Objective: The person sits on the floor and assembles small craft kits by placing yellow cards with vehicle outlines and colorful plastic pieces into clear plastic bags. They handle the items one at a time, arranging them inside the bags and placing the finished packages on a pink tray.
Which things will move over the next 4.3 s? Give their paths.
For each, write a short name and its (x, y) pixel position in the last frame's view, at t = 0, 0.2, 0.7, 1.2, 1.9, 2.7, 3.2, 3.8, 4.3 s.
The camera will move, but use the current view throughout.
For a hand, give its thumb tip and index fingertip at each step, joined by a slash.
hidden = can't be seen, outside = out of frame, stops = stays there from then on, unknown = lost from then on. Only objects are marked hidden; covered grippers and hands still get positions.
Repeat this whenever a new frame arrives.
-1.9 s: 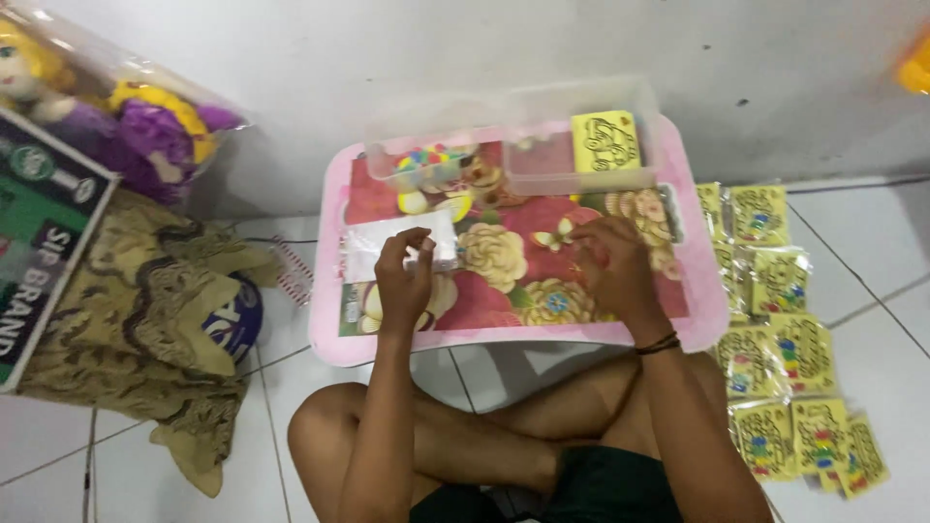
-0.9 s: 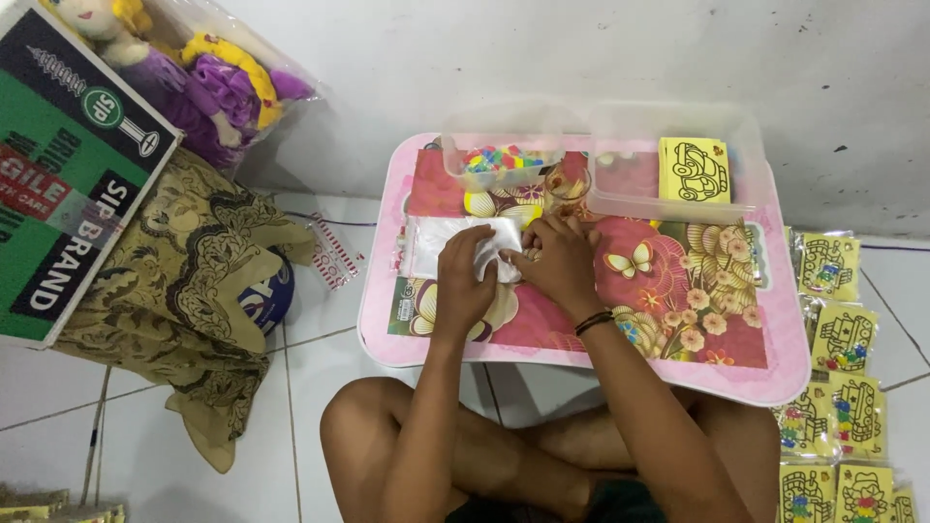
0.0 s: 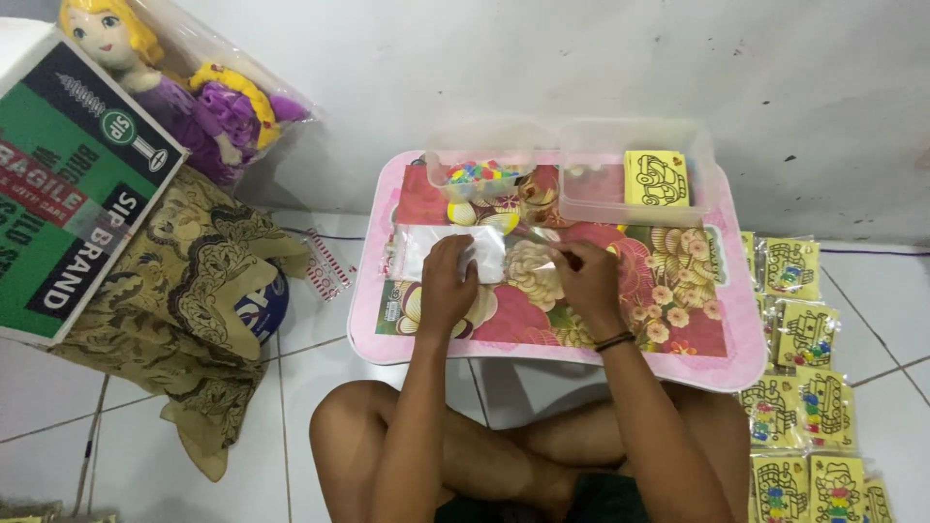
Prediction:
clear plastic bag: (511, 257) (565, 260) (589, 263) (590, 251) (584, 287) (589, 275) (586, 273) (578, 287) (575, 290)
left hand: (472, 264)/(473, 241) (474, 264)/(475, 243) (510, 277)/(522, 290) (575, 245)/(576, 243) (585, 279)/(581, 278) (576, 282)/(572, 275) (569, 277)/(569, 281) (565, 266)/(560, 271) (564, 261)/(561, 269)
right hand: (551, 255)/(550, 251) (608, 257)/(603, 251) (646, 254)/(640, 246) (639, 258)/(645, 241) (614, 273)/(607, 271) (615, 266)/(622, 268) (614, 265)/(621, 273) (672, 203)/(674, 205) (655, 207)/(637, 155)

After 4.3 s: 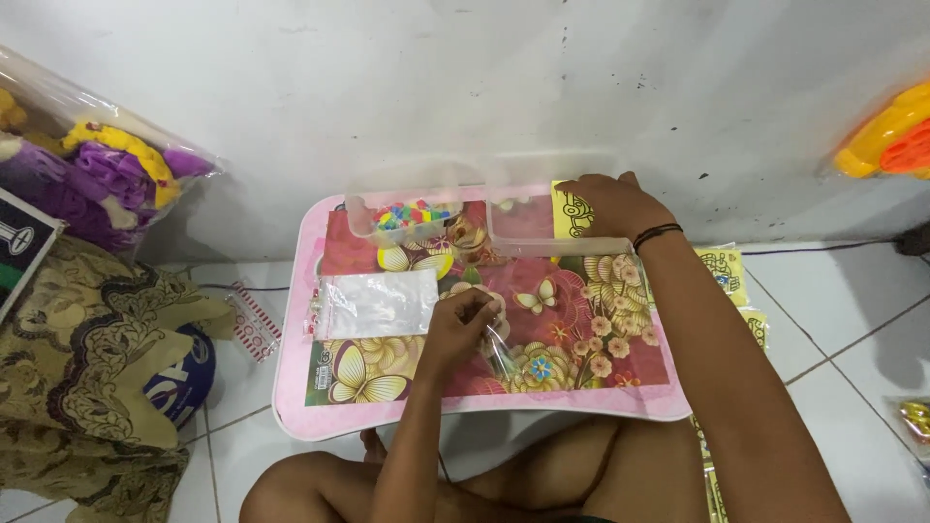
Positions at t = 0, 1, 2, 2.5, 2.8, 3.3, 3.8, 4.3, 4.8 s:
clear plastic bag: (514, 328) (517, 323) (515, 317) (520, 328) (527, 332) (525, 334) (522, 331) (519, 331) (508, 346)
yellow vehicle outline card: (580, 208) (590, 173) (607, 264) (585, 261) (575, 266) (563, 276) (555, 285) (563, 292) (548, 305)
left hand: (498, 303)/(496, 310) (495, 303)/(495, 310) (497, 313)/(500, 321) (503, 326)/(500, 324) (505, 326)/(502, 327) (504, 321)/(505, 327) (502, 322)/(506, 327) (500, 317)/(503, 326) (506, 327)/(507, 331)
right hand: (583, 236)/(560, 186) (609, 164)/(608, 152) (621, 271)/(619, 252) (606, 268)/(607, 267) (594, 268)/(597, 274) (580, 275)/(587, 280) (573, 284)/(580, 283) (585, 286)/(588, 279) (567, 299)/(570, 300)

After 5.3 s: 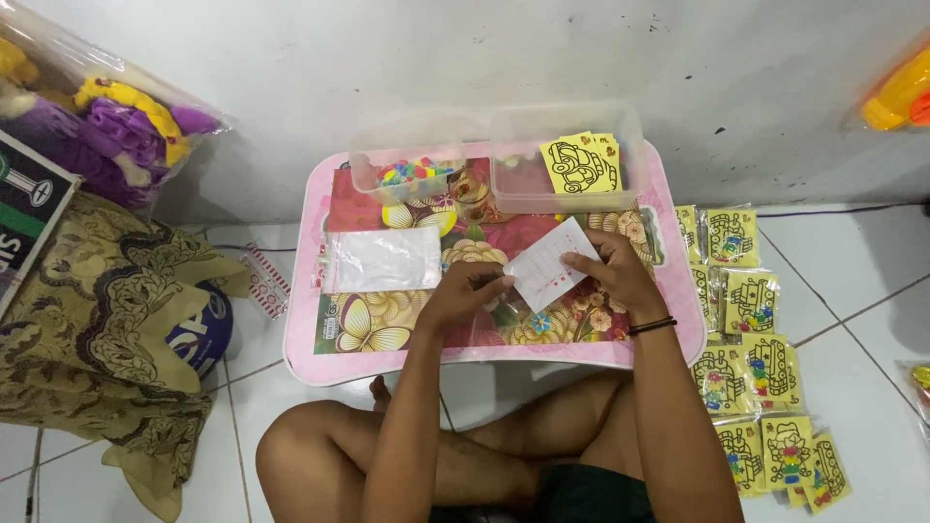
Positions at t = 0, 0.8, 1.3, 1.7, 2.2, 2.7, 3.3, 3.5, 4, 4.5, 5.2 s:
clear plastic bag: (509, 302) (514, 297) (513, 298) (512, 292) (520, 259) (524, 257) (529, 265) (529, 266) (537, 269) (547, 257) (539, 253)
yellow vehicle outline card: (554, 263) (555, 265) (553, 268) (554, 261) (559, 245) (553, 253) (538, 263) (534, 266) (523, 269) (541, 256) (529, 253)
left hand: (509, 283)/(507, 293) (509, 274)/(507, 273) (505, 274)/(502, 275) (503, 267)/(504, 263) (503, 266)/(501, 252) (510, 273)/(505, 255) (502, 268)/(498, 258) (502, 268)/(498, 259) (503, 271)/(502, 259) (457, 237)/(490, 230) (493, 258)/(488, 223)
right hand: (569, 258)/(565, 254) (568, 258)/(566, 252) (567, 260)/(568, 248) (570, 256)/(571, 247) (574, 240)/(582, 230) (569, 252)/(575, 246) (571, 255)/(578, 257) (567, 260)/(571, 253) (561, 267)/(568, 261) (576, 257)/(578, 244) (571, 250)/(576, 203)

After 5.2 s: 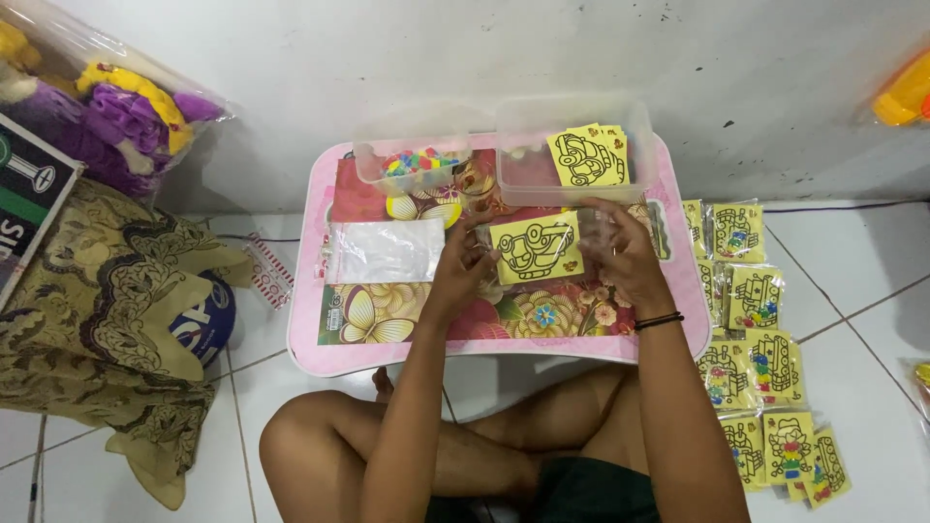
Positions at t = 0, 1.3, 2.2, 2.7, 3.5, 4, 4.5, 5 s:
clear plastic bag: (546, 247) (550, 268) (551, 260) stops
yellow vehicle outline card: (536, 247) (540, 268) (532, 260) (531, 259) (530, 262) stops
left hand: (500, 252)/(494, 216) (504, 271)/(505, 265) (503, 265)/(505, 252) (508, 270)/(512, 252) (509, 273)/(510, 264) stops
right hand: (579, 244)/(585, 197) (569, 263)/(566, 250) (568, 260)/(574, 252) (568, 257)/(569, 241) (570, 263)/(569, 244) (570, 259)/(568, 242) (564, 264)/(569, 250) (589, 231)/(580, 238)

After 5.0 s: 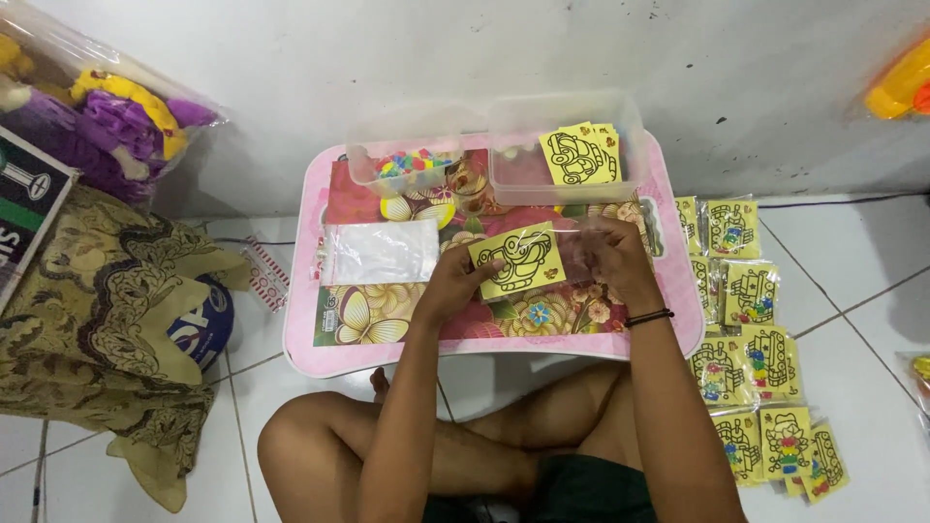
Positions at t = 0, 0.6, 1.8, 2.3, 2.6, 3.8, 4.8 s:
clear plastic bag: (538, 259) (509, 250) (427, 229) (421, 232) (421, 236) (449, 241) (515, 258)
yellow vehicle outline card: (517, 261) (488, 258) (411, 237) (410, 238) (411, 241) (432, 248) (507, 260)
strip of colorful plastic pieces: hidden hidden hidden hidden (386, 168) (554, 239) (535, 259)
left hand: (499, 270)/(500, 262) (472, 263)/(470, 263) (393, 242)/(397, 248) (393, 241)/(395, 246) (394, 243)/(394, 248) (415, 253)/(361, 210) (507, 262)/(513, 254)
right hand: (580, 228)/(572, 235) (588, 219)/(585, 240) (428, 144)/(423, 148) (397, 169)/(414, 160) (399, 161)/(409, 165) (554, 238)/(561, 244) (528, 266)/(534, 239)

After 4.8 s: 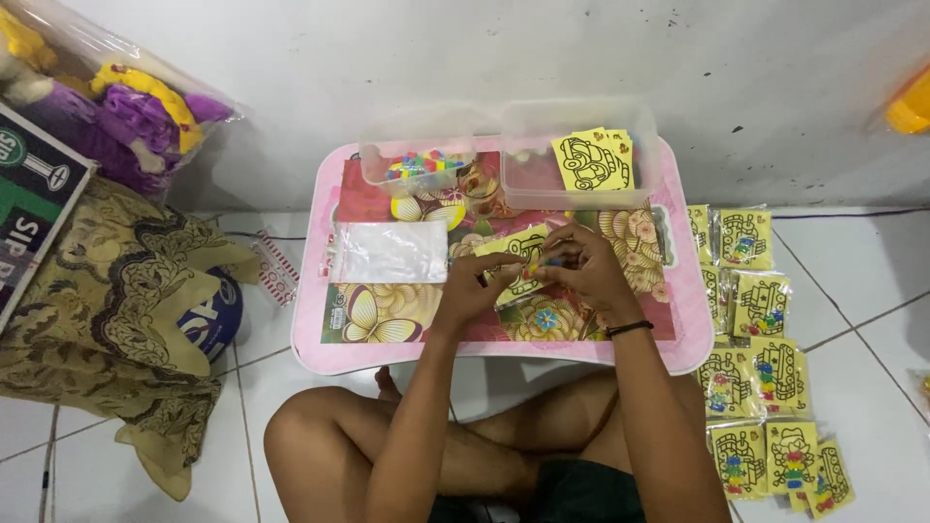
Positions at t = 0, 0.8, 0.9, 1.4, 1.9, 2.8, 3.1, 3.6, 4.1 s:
left hand: (516, 267)/(522, 259) (520, 280)/(516, 276) (520, 280)/(516, 275) (518, 282)/(519, 275) (515, 279)/(516, 276) (519, 276)/(517, 286) (518, 275)/(519, 280) stops
right hand: (537, 271)/(544, 244) (537, 269)/(539, 263) (538, 269)/(538, 263) (541, 269)/(540, 264) (545, 270)/(545, 265) (544, 270)/(546, 272) (545, 264)/(549, 267) (530, 281)/(533, 265) (535, 277)/(539, 278)

